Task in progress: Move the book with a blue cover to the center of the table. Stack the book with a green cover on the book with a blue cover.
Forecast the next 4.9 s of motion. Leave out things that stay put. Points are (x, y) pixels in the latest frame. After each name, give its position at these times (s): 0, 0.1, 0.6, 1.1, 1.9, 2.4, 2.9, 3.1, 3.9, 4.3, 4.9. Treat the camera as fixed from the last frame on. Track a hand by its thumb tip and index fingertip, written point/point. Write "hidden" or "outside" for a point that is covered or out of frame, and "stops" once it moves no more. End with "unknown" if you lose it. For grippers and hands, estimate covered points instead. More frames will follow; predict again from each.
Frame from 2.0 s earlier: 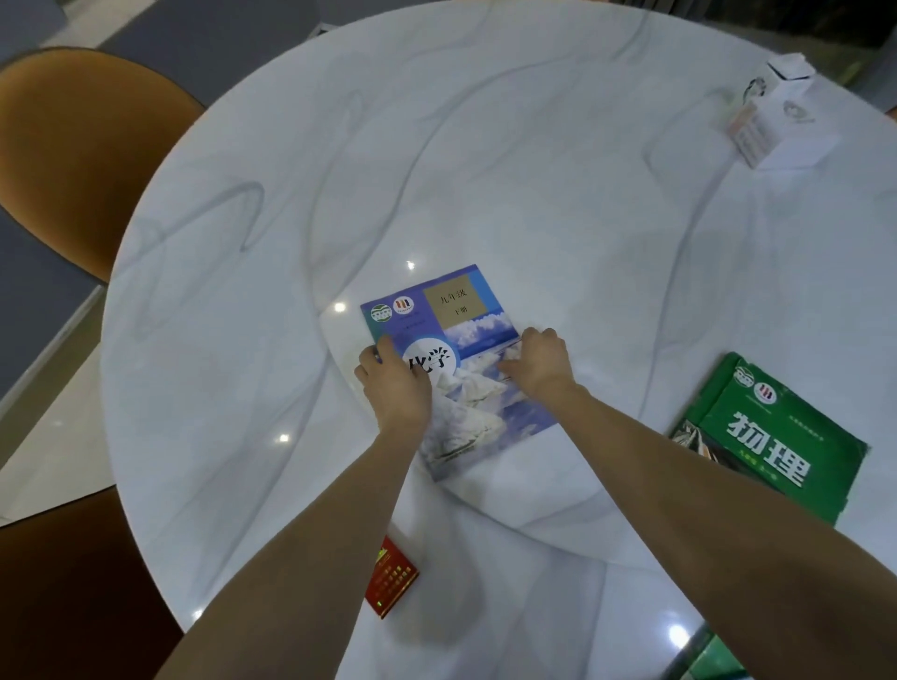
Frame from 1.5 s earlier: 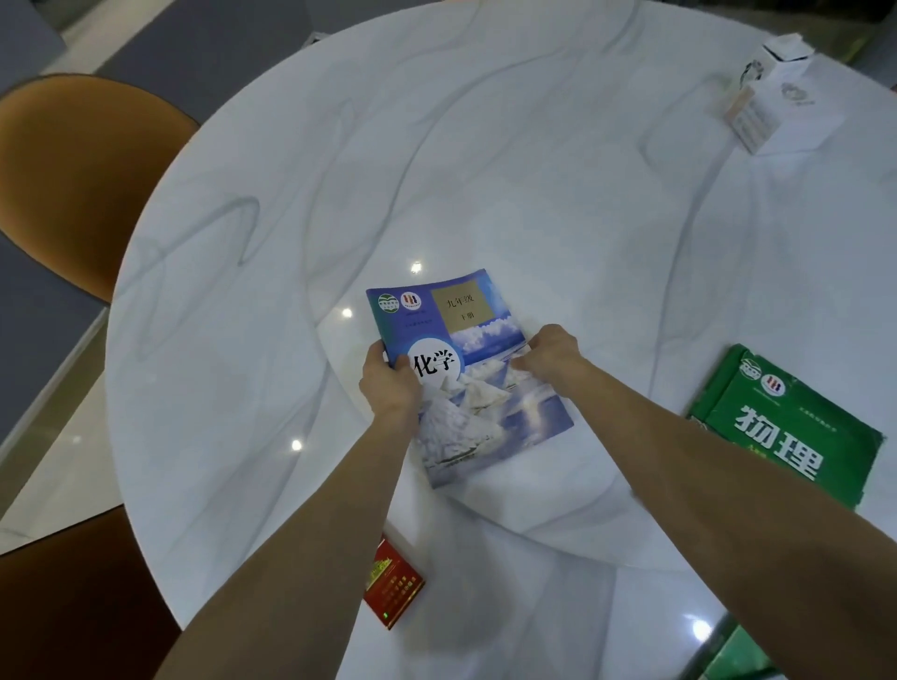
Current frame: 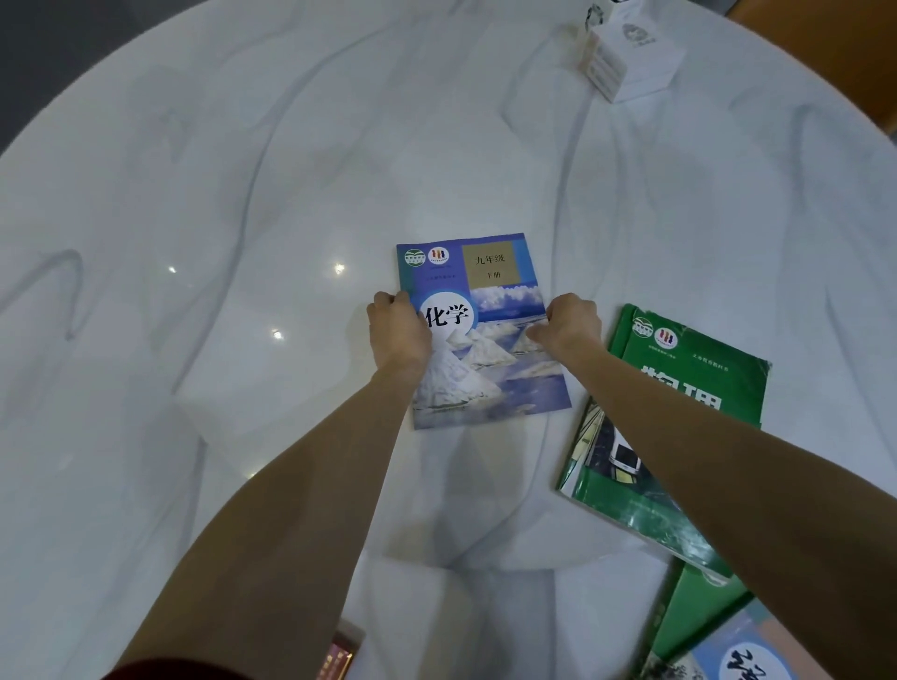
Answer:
worn dark green physics textbook: (659, 437) (659, 437) (659, 437) (659, 437) (701, 448) (724, 460) (592, 329) (540, 311) (484, 326) stops
left hand: (409, 314)/(404, 306) (414, 317)/(407, 306) (472, 321)/(466, 301) (591, 373)/(590, 352) (627, 395)/(601, 376) (629, 388)/(615, 377) (504, 284)/(492, 277) (457, 277)/(447, 271) (410, 316)/(409, 315) (408, 319)/(404, 316) (570, 418)/(552, 402)
right hand: (534, 328)/(546, 325) (535, 330)/(550, 324) (591, 328)/(602, 326) (709, 405)/(717, 391) (747, 451)/(764, 456) (789, 448)/(781, 431) (657, 308)/(659, 294) (602, 285)/(604, 273) (540, 310)/(541, 310) (542, 311)/(548, 307) (659, 419)/(664, 395)

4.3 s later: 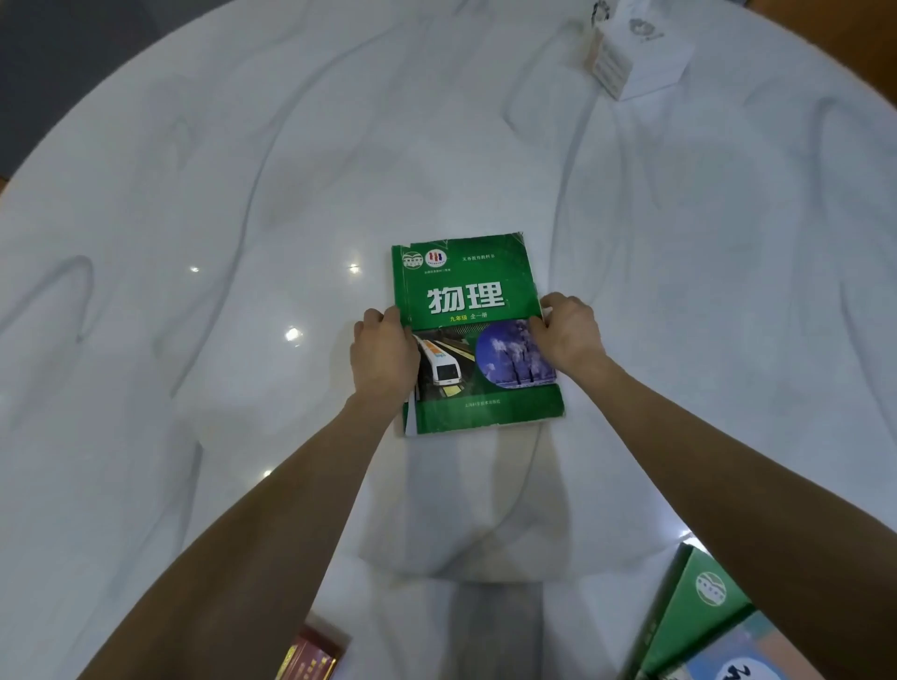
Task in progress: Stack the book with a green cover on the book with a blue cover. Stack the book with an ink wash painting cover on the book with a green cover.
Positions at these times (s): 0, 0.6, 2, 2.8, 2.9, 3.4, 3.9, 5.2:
textbook with ink wash painting cover: (743, 659) (743, 659) outside (745, 615) (723, 578) (570, 369) (492, 309) (477, 330)
left hand: (400, 326)/(397, 321) (553, 431)/(539, 413) outside/(705, 653) (681, 576)/(682, 553) (649, 541)/(653, 519) (486, 358)/(485, 346) (419, 304)/(413, 298) (410, 334)/(398, 338)
right hand: (537, 317)/(544, 312) (648, 432)/(656, 407) outside outside (880, 656)/(872, 607) (683, 360)/(671, 334) (565, 288)/(557, 278) (537, 313)/(541, 323)

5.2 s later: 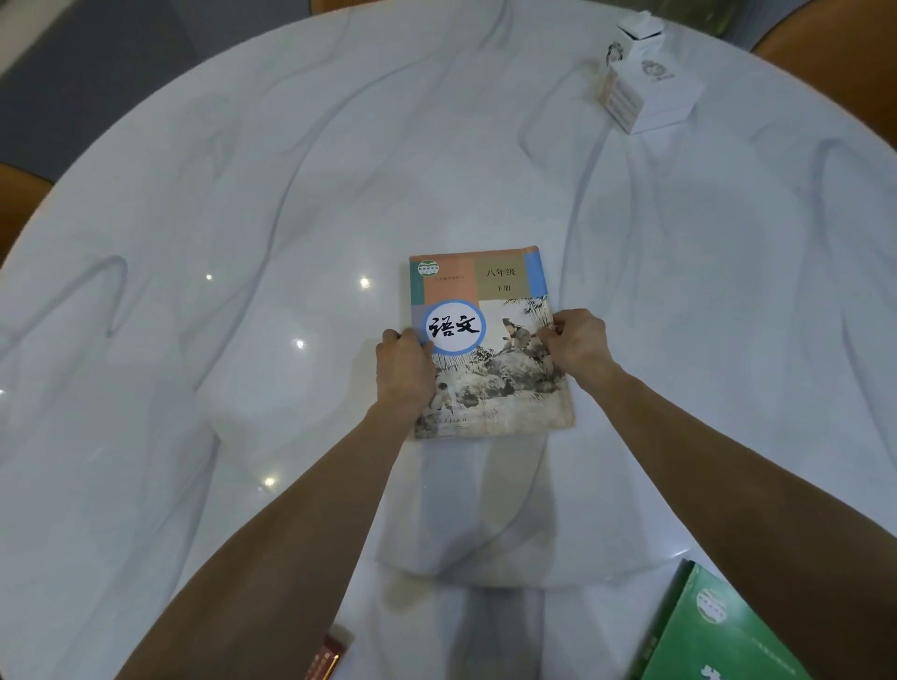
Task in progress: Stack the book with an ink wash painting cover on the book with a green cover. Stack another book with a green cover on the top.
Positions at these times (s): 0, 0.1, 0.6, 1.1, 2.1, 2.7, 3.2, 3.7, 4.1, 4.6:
glossy green physics textbook: (715, 642) (715, 642) (715, 642) (715, 642) outside outside (637, 489) (542, 358) (494, 325) (487, 334)
left hand: (424, 342)/(412, 345) (424, 344)/(409, 342) (504, 374)/(491, 365) (645, 528)/(637, 500) outside/(653, 671) (685, 671)/(685, 655) (564, 489)/(567, 478) (455, 351)/(460, 347) (421, 315)/(421, 316) (420, 326)/(423, 326)
right hand: (546, 327)/(550, 337) (549, 326)/(554, 336) (609, 384)/(613, 375) (742, 565)/(737, 547) outside outside (773, 578)/(766, 592) (631, 372)/(628, 387) (563, 327)/(565, 342) (555, 342)/(557, 360)

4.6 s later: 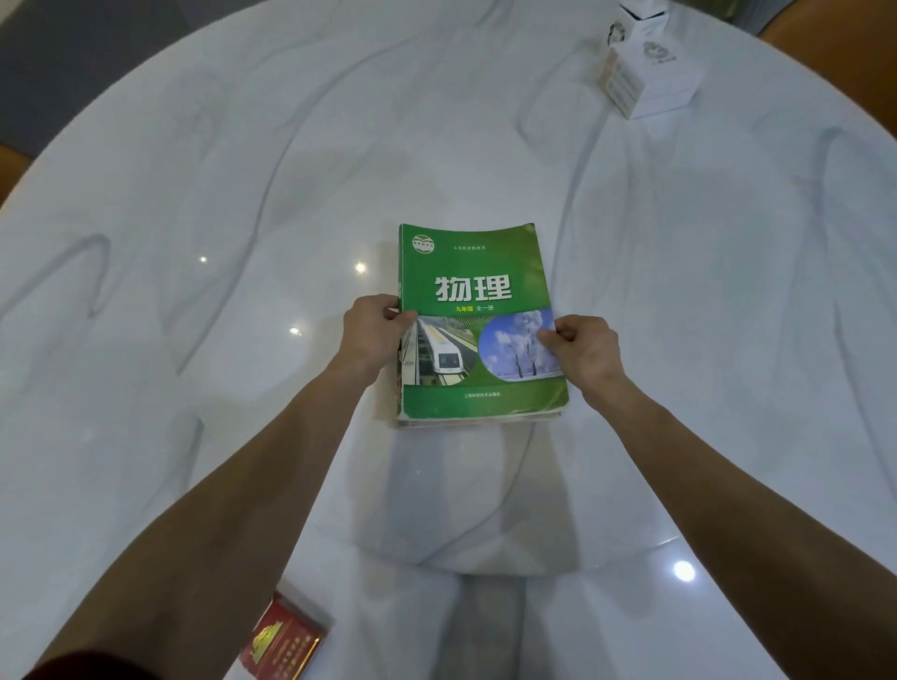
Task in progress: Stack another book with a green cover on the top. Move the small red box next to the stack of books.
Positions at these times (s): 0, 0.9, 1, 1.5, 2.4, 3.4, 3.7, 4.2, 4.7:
small red box: (279, 641) (279, 641) (279, 641) (279, 641) (279, 641) (297, 638) (391, 609) (682, 598) (886, 620)
left hand: (407, 312)/(411, 311) (404, 323)/(393, 324) (401, 324)/(388, 321) (387, 396)/(380, 368) (291, 632)/(249, 588) (332, 677)/(279, 599) (434, 655)/(382, 565) (718, 662)/(655, 544) outside/(864, 563)
right hand: (544, 330)/(546, 348) (548, 335)/(556, 339) (553, 336)/(561, 332) (517, 391)/(522, 368) (330, 592)/(326, 556) (318, 609)/(319, 585) (419, 582)/(419, 556) (700, 580)/(693, 556) outside

